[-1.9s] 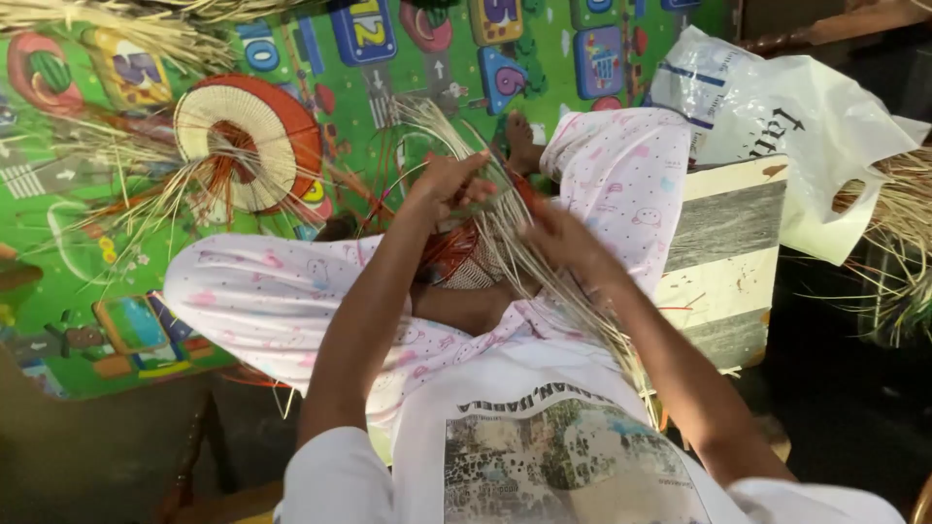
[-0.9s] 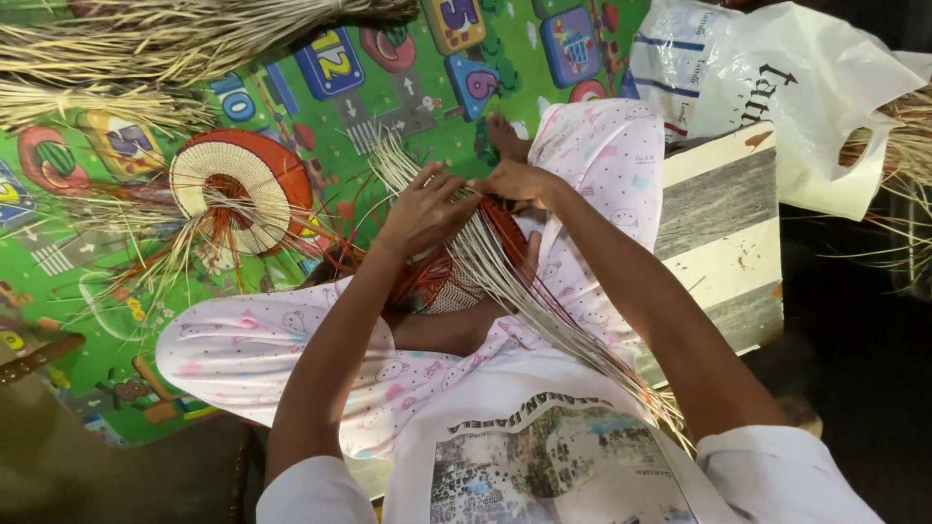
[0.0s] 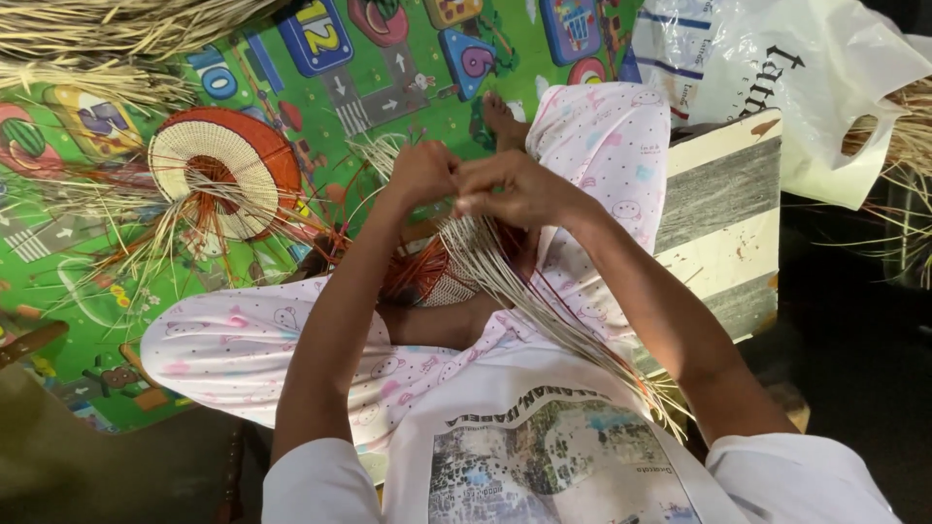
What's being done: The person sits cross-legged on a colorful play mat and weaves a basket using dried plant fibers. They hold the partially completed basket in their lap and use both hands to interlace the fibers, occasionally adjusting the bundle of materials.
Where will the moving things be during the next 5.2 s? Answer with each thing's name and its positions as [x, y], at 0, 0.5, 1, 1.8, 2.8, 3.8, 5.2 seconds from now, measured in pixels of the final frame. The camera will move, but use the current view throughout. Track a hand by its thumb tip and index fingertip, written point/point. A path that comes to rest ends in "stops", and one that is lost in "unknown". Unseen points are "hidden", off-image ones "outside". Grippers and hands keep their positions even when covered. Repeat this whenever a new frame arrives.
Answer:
partly woven red and cream basket with loose strands: [459, 259] [459, 262] [459, 265] [453, 267] [458, 268] [438, 279] [437, 277]
bunch of pale weaving fibers: [485, 256] [482, 256] [483, 259] [481, 261] [471, 239] [471, 239] [401, 155]
left hand: [454, 186]/[449, 192] [472, 179]/[467, 183] [469, 192]/[460, 181] [483, 193]/[480, 177] [408, 282]/[410, 296] [306, 442]/[306, 456] [432, 251]/[431, 246]
right hand: [459, 209]/[457, 215] [481, 128]/[481, 136] [482, 178]/[479, 182] [494, 49]/[471, 64] [429, 277]/[425, 271] [424, 263]/[398, 239] [443, 228]/[444, 211]

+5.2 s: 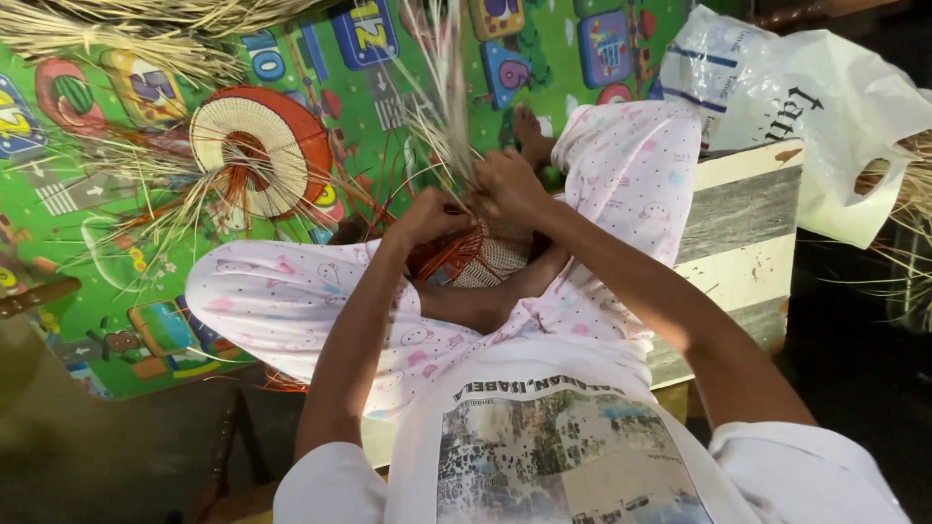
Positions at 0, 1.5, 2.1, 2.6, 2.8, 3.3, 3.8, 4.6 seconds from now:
bunch of pale weaving fibers: [451, 131] [442, 170] [441, 150] [442, 155] [449, 145] [447, 160] [453, 163] [445, 149]
left hand: [474, 224]/[472, 220] [477, 215]/[472, 212] [476, 212]/[474, 199] [485, 210]/[479, 210] [484, 204]/[481, 206] [482, 208]/[482, 191] [487, 201]/[477, 185] [488, 200]/[484, 189]
right hand: [483, 206]/[487, 188] [480, 230]/[492, 222] [499, 193]/[505, 192] [505, 192]/[511, 193] [485, 195]/[508, 193] [486, 208]/[491, 204] [496, 210]/[505, 206] [468, 179]/[496, 180]

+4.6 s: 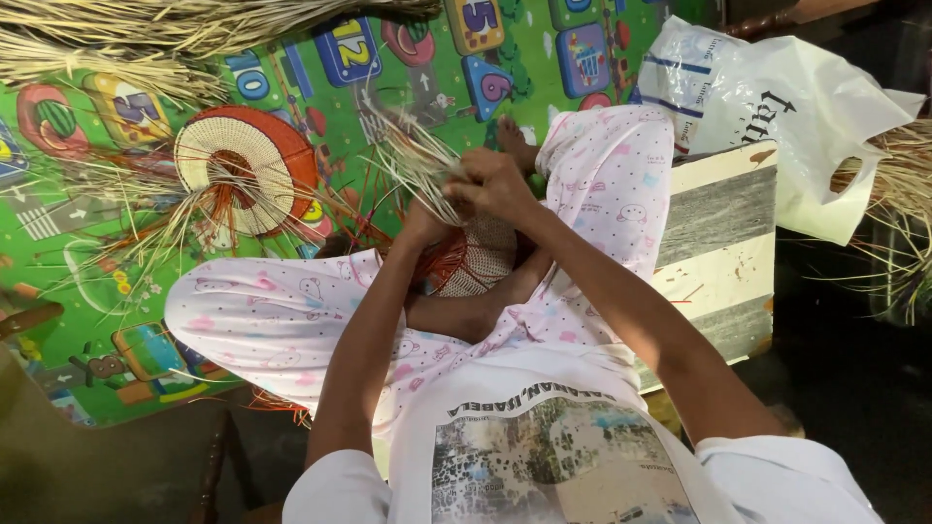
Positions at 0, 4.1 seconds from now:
right hand: [445, 192]/[473, 192] [473, 174]/[476, 169]

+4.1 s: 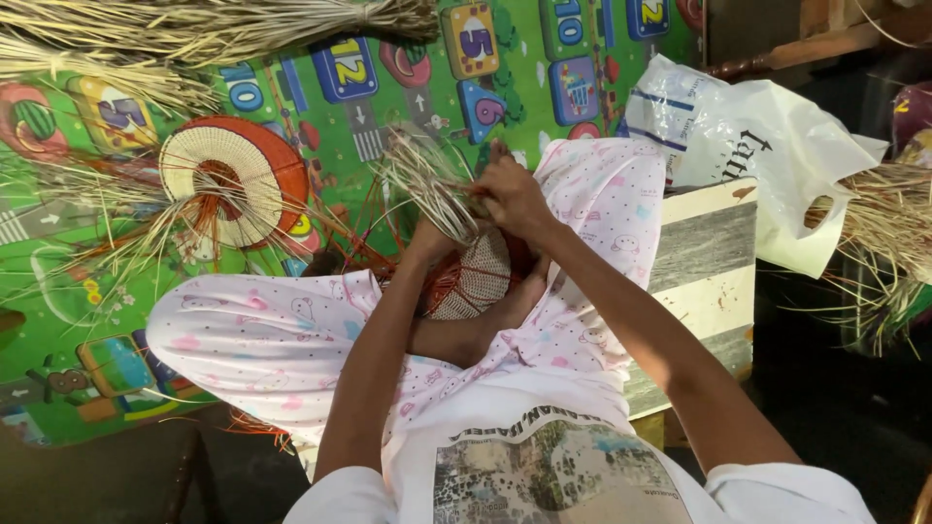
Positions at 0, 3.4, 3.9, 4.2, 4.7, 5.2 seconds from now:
right hand: [475, 198]/[478, 194] [475, 198]/[480, 191] [488, 206]/[492, 202] [484, 217]/[487, 207] [465, 206]/[470, 170] [503, 257]/[525, 240]

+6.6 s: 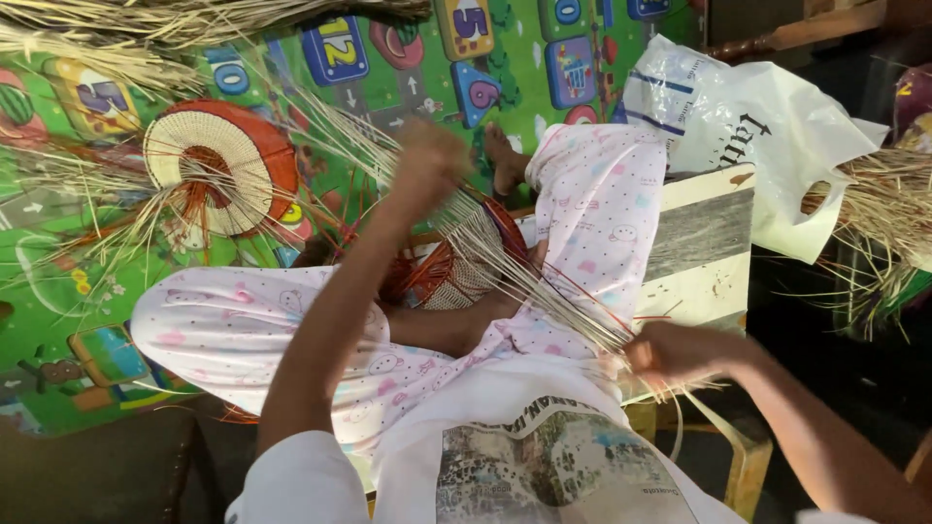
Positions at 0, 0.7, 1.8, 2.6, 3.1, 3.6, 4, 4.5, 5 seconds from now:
partly woven red and cream basket with loose strands: [460, 265] [463, 260] [462, 265] [460, 266] [457, 266] [465, 269] [462, 269] [466, 272] [447, 284]
left hand: [462, 172]/[449, 153] [474, 197]/[478, 189] [470, 186]/[460, 191] [473, 195]/[466, 188] [464, 198]/[453, 190] [456, 240]/[454, 252] [426, 270]/[432, 276] [424, 267]/[430, 283] [398, 265]/[408, 273]
right hand: [632, 373]/[627, 380] [557, 125]/[552, 123] [477, 186]/[488, 203] [488, 167]/[484, 173] [476, 184]/[479, 198] [475, 167]/[477, 168] [492, 199]/[491, 202] [504, 222]/[498, 212] [436, 241]/[426, 238]

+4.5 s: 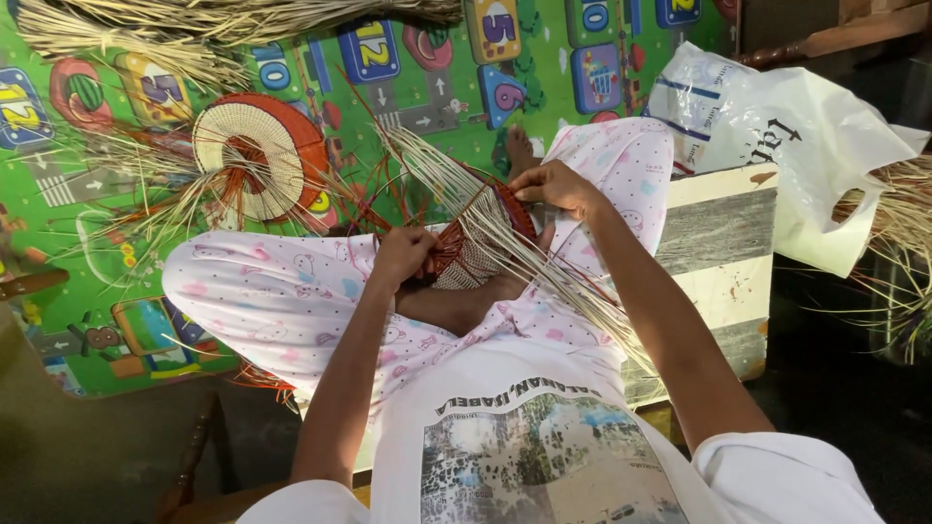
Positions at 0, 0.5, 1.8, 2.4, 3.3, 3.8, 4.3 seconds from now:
partly woven red and cream basket with loose strands: [475, 245] [455, 254] [448, 258] [462, 254] [459, 244] [448, 235] [449, 233]
bunch of pale weaving fibers: [498, 233] [498, 233] [463, 208] [479, 214] [479, 214] [479, 214] [485, 139]
left hand: [434, 237]/[439, 253] [409, 231]/[418, 242] [419, 268]/[418, 269] [381, 263]/[370, 257] [336, 402]/[328, 384] [378, 343]/[373, 346] [443, 209]/[441, 207]
right hand: [514, 198]/[509, 189] [447, 212]/[437, 208] [418, 199]/[420, 195] [436, 283]/[423, 275] [434, 285]/[421, 274] [494, 174]/[484, 163] [489, 134]/[457, 134]

